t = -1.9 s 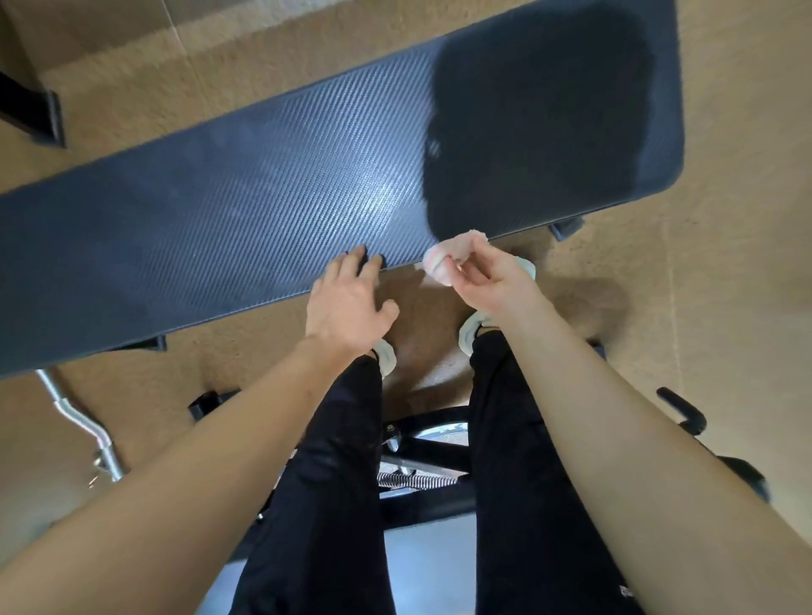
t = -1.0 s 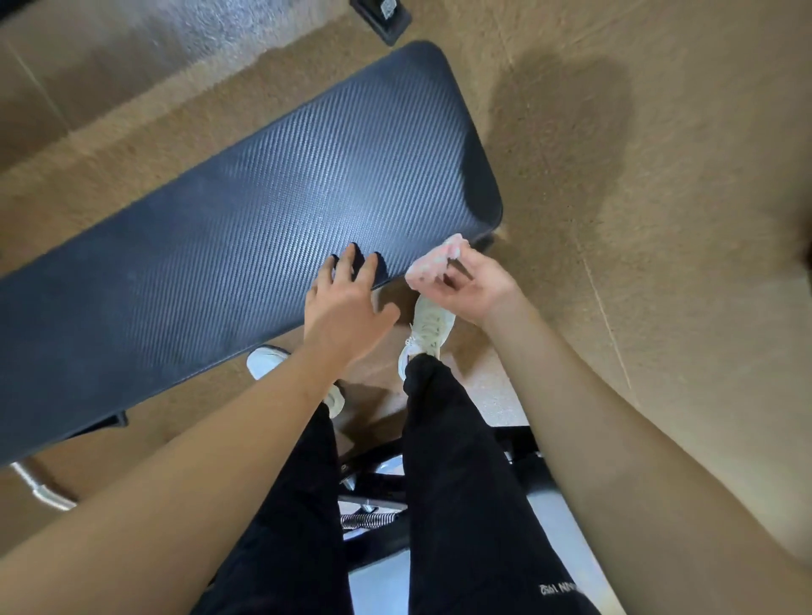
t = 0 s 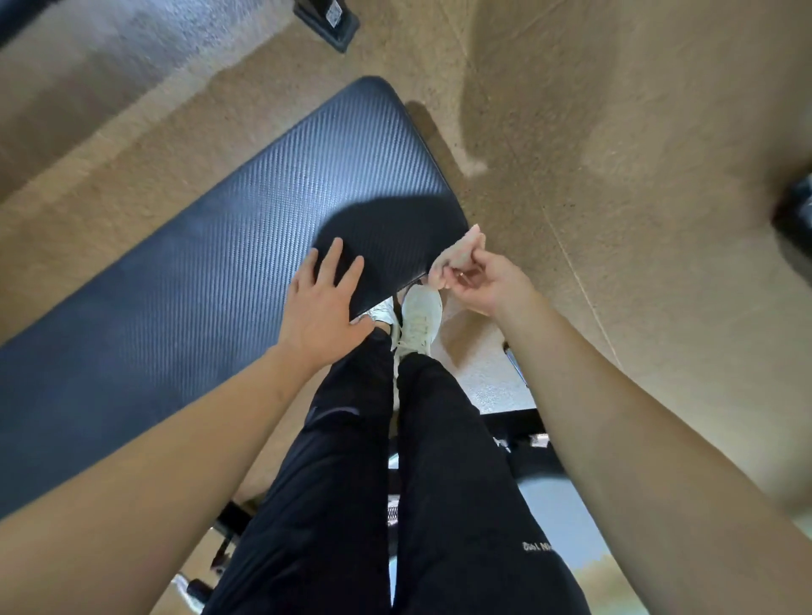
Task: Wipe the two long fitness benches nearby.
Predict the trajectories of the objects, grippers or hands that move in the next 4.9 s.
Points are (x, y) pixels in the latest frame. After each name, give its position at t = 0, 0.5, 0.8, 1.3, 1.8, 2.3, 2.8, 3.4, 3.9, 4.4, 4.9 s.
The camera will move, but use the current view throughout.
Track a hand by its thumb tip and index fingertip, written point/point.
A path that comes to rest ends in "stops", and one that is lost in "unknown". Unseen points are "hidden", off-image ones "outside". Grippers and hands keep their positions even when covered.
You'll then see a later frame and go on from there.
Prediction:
pink striped cleaning cloth: (457, 255) (457, 207) (425, 156) (365, 79) (520, 27) hidden hidden hidden hidden outside outside
left hand: (370, 314)/(355, 255) (376, 276)/(353, 211) (371, 267)/(353, 210) (369, 257)/(352, 233) (506, 53)/(439, 26) unknown
right hand: (467, 248)/(458, 251) (452, 197)/(457, 201) (416, 138)/(425, 145) (393, 54)/(380, 66) outside unknown

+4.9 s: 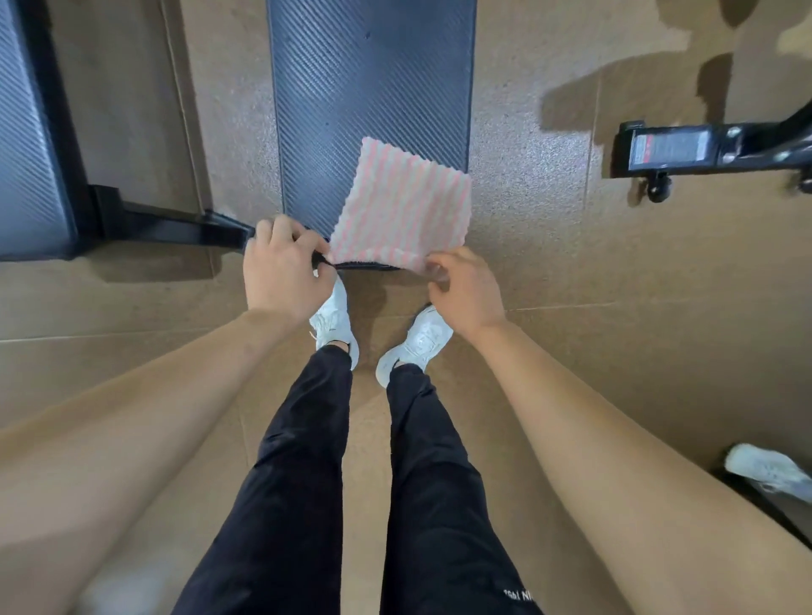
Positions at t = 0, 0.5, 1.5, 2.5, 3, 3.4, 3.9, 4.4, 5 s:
pink striped cleaning cloth: (403, 208) (400, 208) (343, 161) (347, 77) (402, 74) outside outside outside outside
left hand: (316, 263)/(315, 253) (449, 252)/(462, 202) (396, 160)/(366, 110) (398, 48)/(344, 10) (469, 78)/(447, 16) outside outside outside outside
right hand: (436, 289)/(428, 267) (470, 262)/(481, 231) (456, 256)/(463, 213) (474, 47)/outside (509, 16)/outside (517, 9)/outside outside outside outside

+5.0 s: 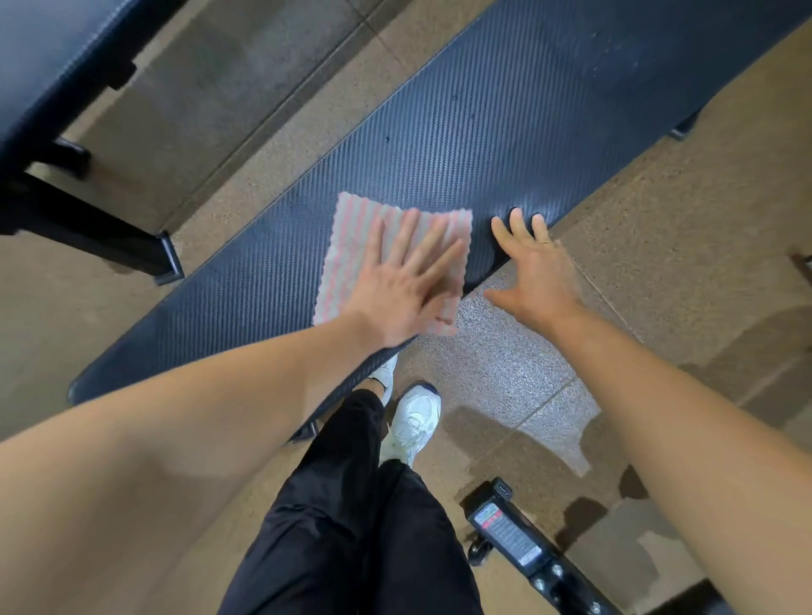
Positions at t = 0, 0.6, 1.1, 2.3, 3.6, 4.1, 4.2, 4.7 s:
pink striped cleaning cloth: (393, 268) (417, 172) (461, 144) (542, 114) (669, 71) outside outside outside
left hand: (453, 302)/(456, 238) (456, 210)/(469, 159) (509, 176)/(519, 121) (591, 141)/(591, 86) (722, 110)/(738, 51) outside outside outside
right hand: (488, 295)/(497, 218) (532, 226)/(575, 168) (536, 227)/(571, 168) (671, 112)/(716, 45) (759, 64)/(769, 7) (794, 1)/outside (791, 2)/outside outside

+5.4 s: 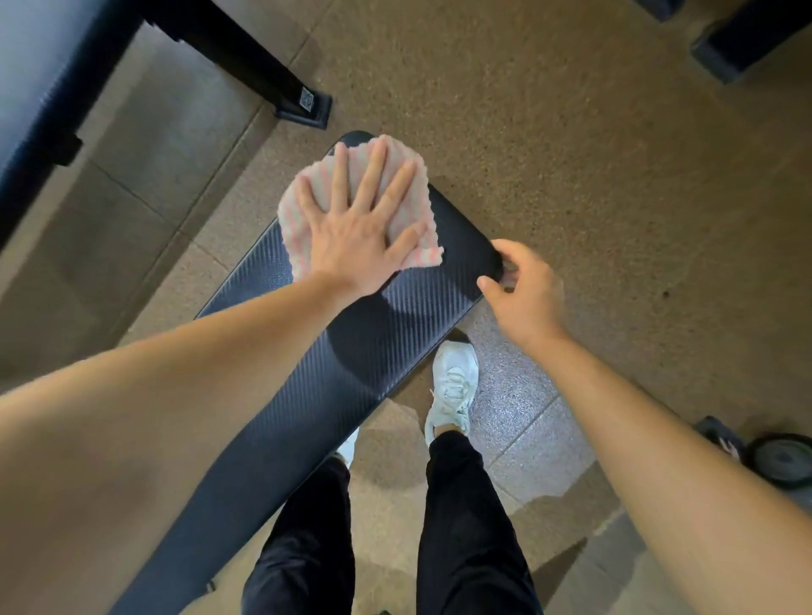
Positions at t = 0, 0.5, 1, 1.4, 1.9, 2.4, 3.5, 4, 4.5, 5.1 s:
pink striped cleaning cloth: (359, 211) (408, 217) (431, 243) (449, 244) (487, 235) (464, 208) (290, 160) (219, 261) (153, 350) (80, 429)
left hand: (417, 223)/(405, 165) (479, 220)/(460, 175) (398, 270)/(387, 220) (386, 288)/(353, 228) (385, 302)/(353, 233) (381, 303)/(352, 231) (310, 349)/(273, 281) (274, 348)/(256, 307) (184, 443)/(133, 435) (131, 505)/(88, 501)
right hand: (478, 284)/(486, 248) (528, 272)/(534, 246) (439, 260)/(458, 202) (472, 259)/(463, 216) (491, 230)/(478, 236) (447, 194)/(439, 203) (248, 137)/(307, 174) (167, 256)/(237, 272) (130, 346)/(157, 353) (46, 431)/(87, 449)

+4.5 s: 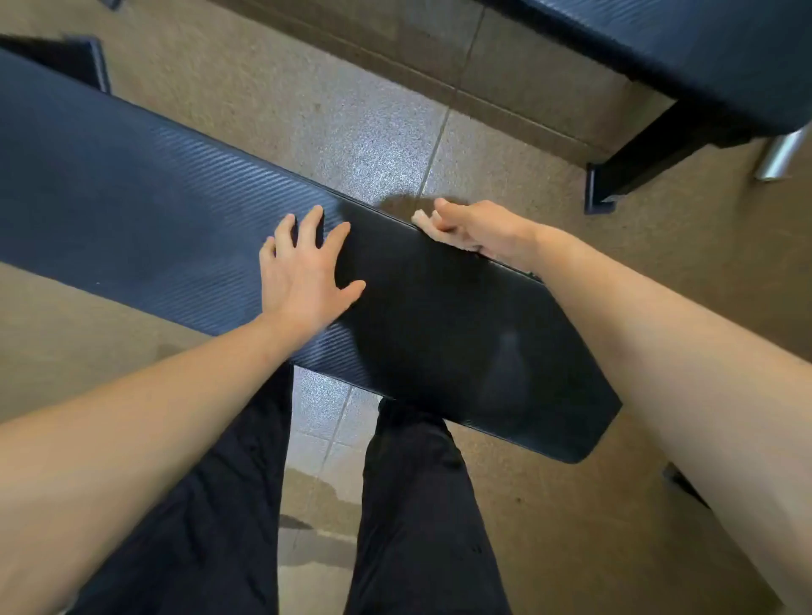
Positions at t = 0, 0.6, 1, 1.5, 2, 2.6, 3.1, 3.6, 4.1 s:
pink striped cleaning cloth: (439, 232) (334, 181) (278, 154) (191, 118) (58, 64) outside outside outside outside
left hand: (360, 286)/(339, 226) (273, 255)/(243, 196) (174, 211)/(98, 151) (109, 214)/(63, 156) outside outside outside outside outside
right hand: (436, 209)/(437, 235) (309, 135)/(314, 192) (238, 103)/(263, 171) (132, 61)/(191, 128) outside/(55, 80) outside outside outside outside

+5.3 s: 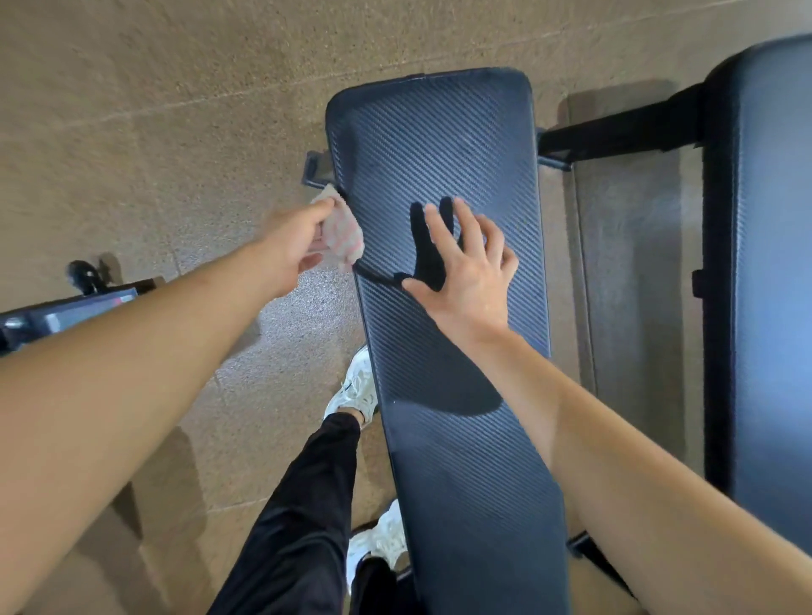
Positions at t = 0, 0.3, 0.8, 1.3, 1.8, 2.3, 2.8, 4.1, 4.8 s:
pink striped cleaning cloth: (339, 228) (352, 269) (372, 367) (395, 480) (407, 549) (413, 584) (415, 595) outside outside
left hand: (336, 203)/(336, 212) (347, 248)/(344, 252) (375, 350)/(370, 352) (398, 462)/(398, 480) (413, 544)/(406, 541) (412, 575)/(405, 576) (405, 548)/(397, 549) outside outside
right hand: (408, 283)/(434, 210) (418, 361)/(444, 305) (439, 387)/(460, 329) (467, 576)/(501, 539) (459, 606)/(491, 571) outside/(397, 605) (416, 605)/(417, 601) outside outside

